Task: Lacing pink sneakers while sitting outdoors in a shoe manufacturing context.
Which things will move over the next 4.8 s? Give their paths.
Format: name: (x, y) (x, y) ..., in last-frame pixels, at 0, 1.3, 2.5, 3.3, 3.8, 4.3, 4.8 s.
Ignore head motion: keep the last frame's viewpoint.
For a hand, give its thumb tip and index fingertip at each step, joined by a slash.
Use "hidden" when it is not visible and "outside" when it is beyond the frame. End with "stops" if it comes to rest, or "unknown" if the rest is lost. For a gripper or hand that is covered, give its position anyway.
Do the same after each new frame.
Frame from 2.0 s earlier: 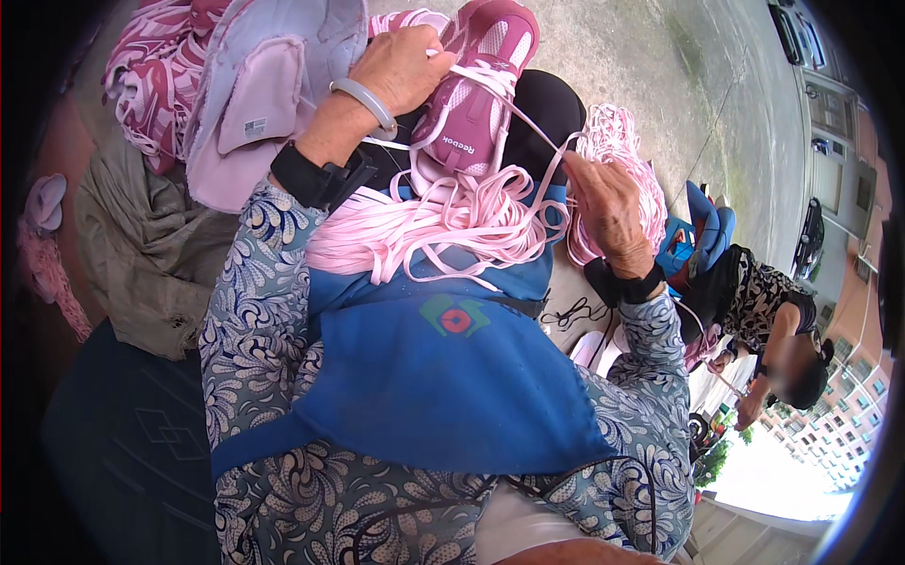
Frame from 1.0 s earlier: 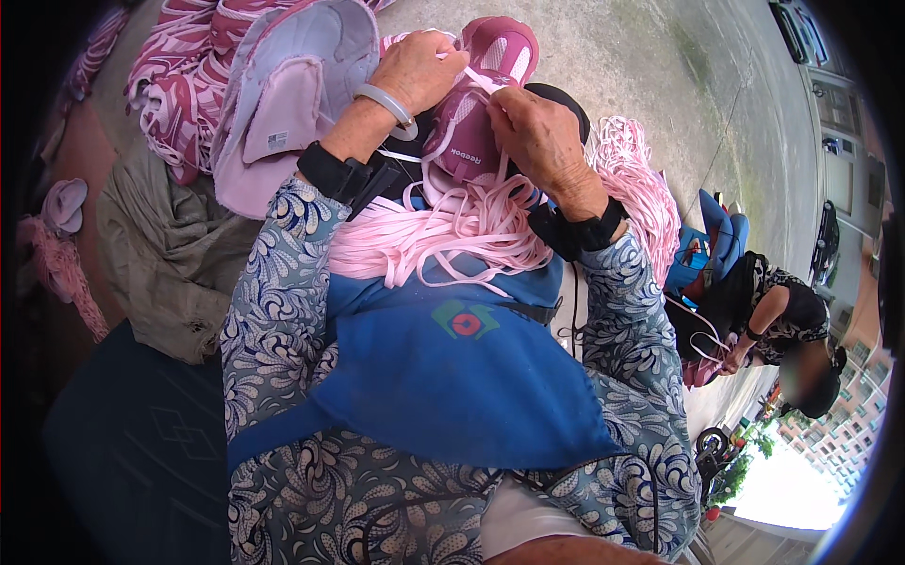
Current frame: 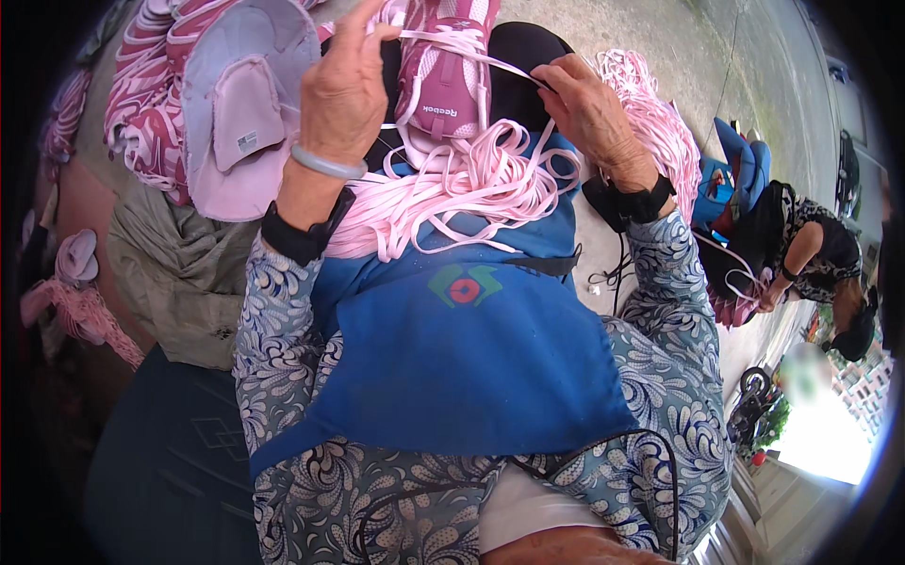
pink Reebok sneaker upper: (447, 64) (441, 79) (442, 77) (437, 52) (441, 52) (453, 49) (454, 42)
left hand: (378, 36)/(384, 8) (400, 41)/(396, 43) (404, 37)/(400, 40) (398, 66)/(397, 42) (406, 59)/(414, 49) (460, 73)/(451, 74) (456, 71)/(455, 62)
right hand: (546, 86)/(541, 71) (568, 127)/(549, 107) (529, 201)/(521, 188) (493, 88)/(494, 77) (492, 81)/(498, 78) (494, 60)/(497, 54) (487, 64)/(491, 62)

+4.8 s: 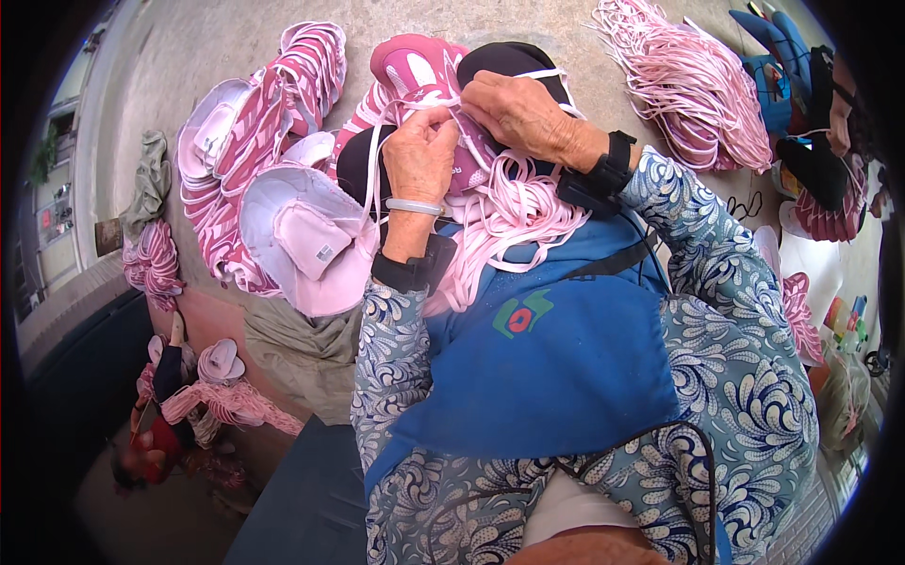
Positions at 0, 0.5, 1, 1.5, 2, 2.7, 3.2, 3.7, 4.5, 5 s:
pink Reebok sneaker upper: (434, 102) (434, 103) (438, 114) (438, 119) (440, 114) (442, 104) stops
pale pink shoelace: (438, 102) (441, 101) (441, 105) (439, 117) (441, 111) (431, 185) (432, 184) (465, 157) (460, 123) (436, 132)
left hand: (453, 124)/(450, 115) (456, 122)/(452, 114) (457, 125)/(449, 117) (453, 141)/(446, 129) (455, 137)/(451, 134) (389, 216)/(445, 223) (440, 238)/(469, 244) (526, 241)/(531, 256) (421, 109)/(424, 124) (403, 115)/(420, 126)
right hand: (469, 107)/(475, 101) (470, 101)/(476, 96) (474, 106)/(477, 100) (474, 128)/(475, 120) (483, 132)/(479, 116) (356, 450)/(365, 422) (487, 201)/(464, 204) (450, 155)/(443, 180) (496, 133)/(486, 157) (426, 222)/(434, 218)

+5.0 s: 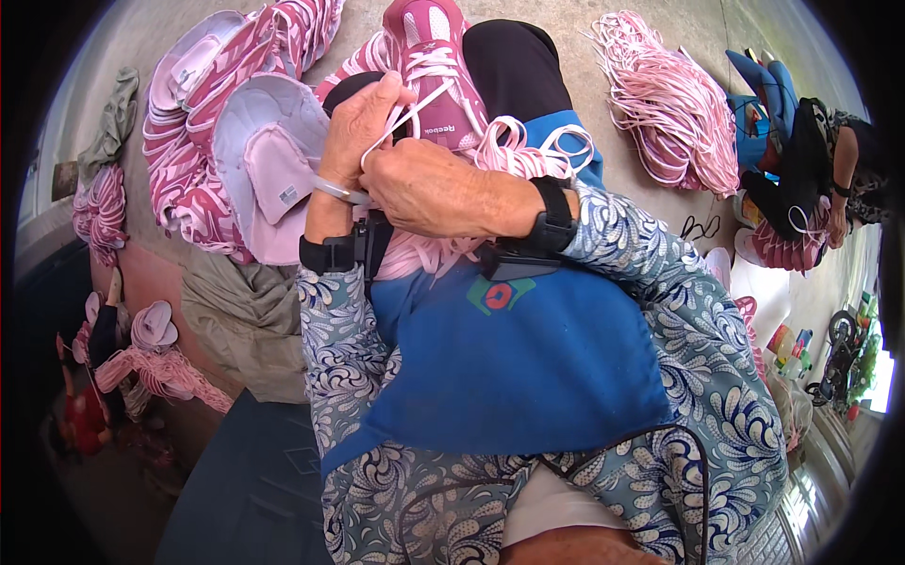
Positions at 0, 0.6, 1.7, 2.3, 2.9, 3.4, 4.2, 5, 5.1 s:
pink Reebok sneaker upper: (437, 76) (458, 77) stops
pale pink shoelace: (421, 102) (444, 119) (447, 73) (437, 87) (430, 75) (444, 66) (462, 75) (463, 74) (456, 75)
left hand: (393, 78)/(404, 94) (454, 149)/(465, 182) (257, 182)/(264, 153) (376, 81)/(368, 101) (355, 79)/(349, 63) (379, 89)/(368, 97) (408, 123)/(406, 130) (412, 89)/(406, 86) (410, 82)/(407, 77)
right hand: (392, 193)/(400, 191) (442, 129)/(427, 143) (575, 41)/(573, 38) (474, 77)/(483, 78) (475, 65)/(476, 56) (499, 109)/(497, 102) (538, 71)/(529, 56) (576, 142)/(561, 121) (575, 131)/(562, 114)

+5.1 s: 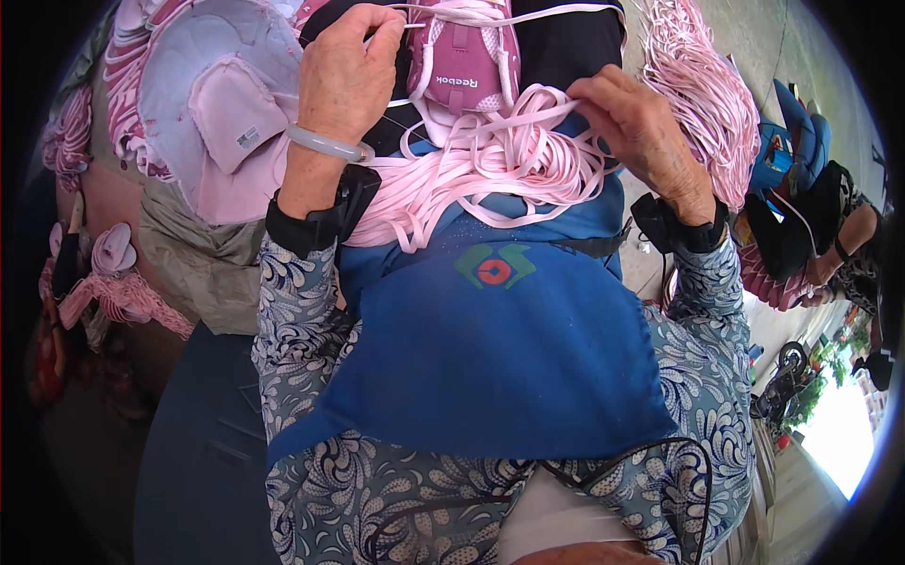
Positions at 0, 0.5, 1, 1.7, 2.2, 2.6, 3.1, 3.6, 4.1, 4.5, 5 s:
pink Reebok sneaker upper: (461, 42) (461, 42) (462, 44) (473, 44) (485, 33) (490, 51) (495, 41) (486, 39) (479, 32) (477, 31) outside
pale pink shoelace: (464, 17) (476, 19) (469, 19) (473, 15) (483, 10) (486, 25) (474, 17) (468, 12) (477, 11) (476, 9) outside
left hand: (404, 16)/(402, 8) (410, 14)/(403, 25) (414, 10)/(411, 11) (432, 38)/(418, 1) (420, 28)/outside (433, 24)/(450, 8) (479, 104)/(473, 90) (459, 78)/(462, 65) (437, 29)/(430, 20) (452, 28)/(447, 20) (435, 29)/(440, 19)
right hand: (588, 112)/(580, 89) (620, 74)/(609, 46) (577, 90)/(572, 81) (555, 80)/(547, 67) (548, 37)/(550, 35) (537, 44)/(540, 40) (542, 31)/(554, 39) (529, 22)/(543, 30) (515, 62)/(529, 47) (512, 50)/(514, 32) (472, 95)/(478, 84)

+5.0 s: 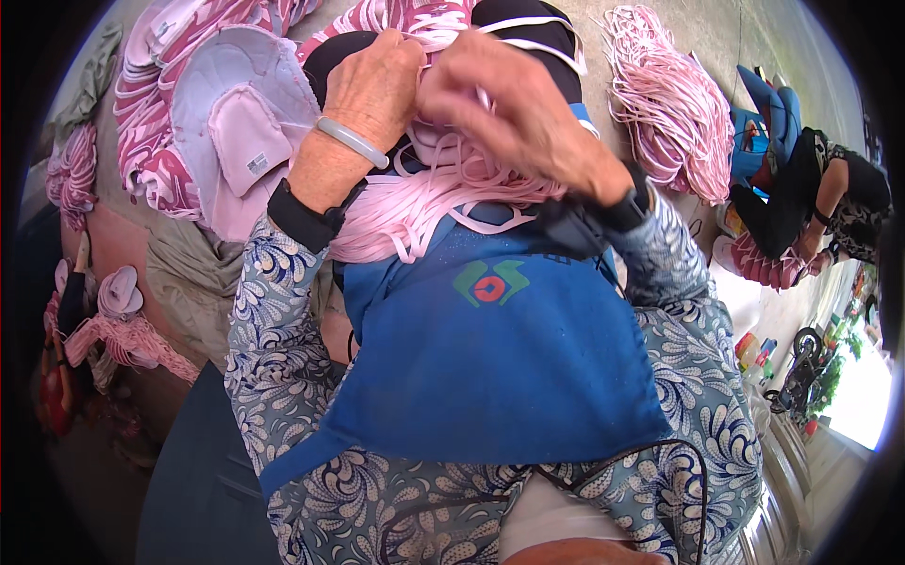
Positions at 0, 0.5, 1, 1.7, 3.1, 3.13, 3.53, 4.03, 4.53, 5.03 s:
pink Reebok sneaker upper: (431, 35) (446, 53) (442, 56) (434, 68) (458, 42) (459, 42) (457, 45) (450, 49) (453, 51) (447, 43)
pale pink shoelace: (438, 31) (451, 38) (446, 45) (453, 62) (455, 32) (455, 33) (454, 30) (456, 32) (473, 37) (452, 41)
left hand: (414, 66)/(417, 57) (422, 67)/(419, 56) (426, 61)/(422, 53) (614, 254)/(615, 245) (446, 54)/(438, 49) (447, 54)/(439, 48) (449, 55)/(441, 49) (438, 50)/(439, 36) (437, 55)/(441, 42) (372, 51)/(366, 79)
right hand: (446, 111)/(450, 102) (466, 77)/(470, 65) (463, 75)/(466, 60) (548, 51)/(544, 59) (479, 58)/(485, 50) (479, 59)/(484, 51) (470, 65)/(472, 51) (462, 65)/(465, 52) (488, 68)/(486, 43) (443, 144)/(446, 102)

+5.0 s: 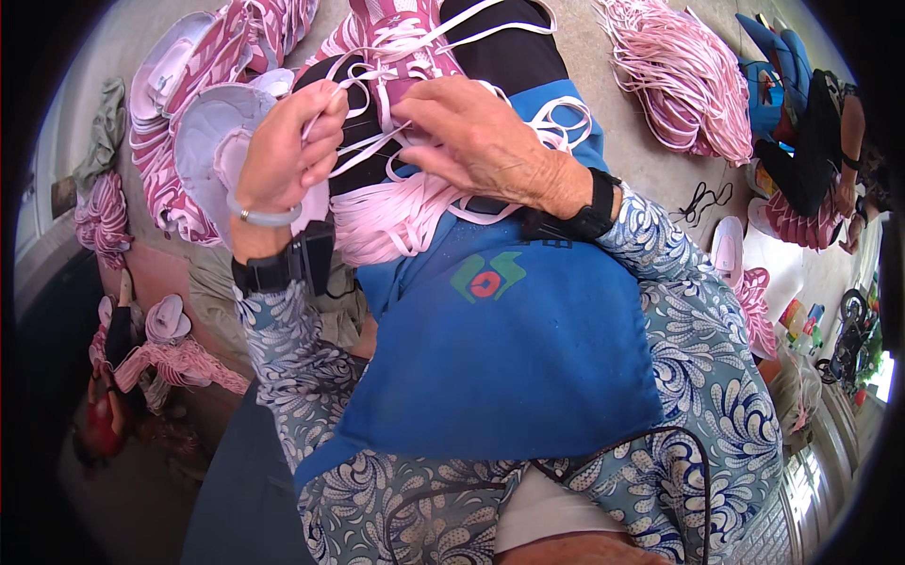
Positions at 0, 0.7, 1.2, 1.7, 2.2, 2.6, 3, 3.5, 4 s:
pink Reebok sneaker upper: (410, 54) (413, 55) (413, 55) (415, 80) (420, 104) (420, 106) (421, 97) (442, 74) (458, 36)
pale pink shoelace: (396, 56) (411, 74) (391, 81) (400, 65) (411, 82) (411, 85) (405, 85) (419, 62) (437, 45)
left hand: (326, 86)/(327, 112) (92, 416)/(102, 423) (118, 337)/(118, 309) (381, 78)/(371, 69) (389, 85)/(386, 74) (370, 86)/(368, 90) (390, 113)/(378, 116) (405, 67)/(388, 71) (442, 93)/(426, 85)
right hand: (414, 152)/(406, 114) (653, 54)/(655, 62) (490, 32)/(488, 20) (416, 70)/(428, 59) (435, 76)/(456, 91) (451, 62)/(460, 67) (442, 99)/(445, 91) (442, 85)/(437, 65) (453, 57)/(460, 50)

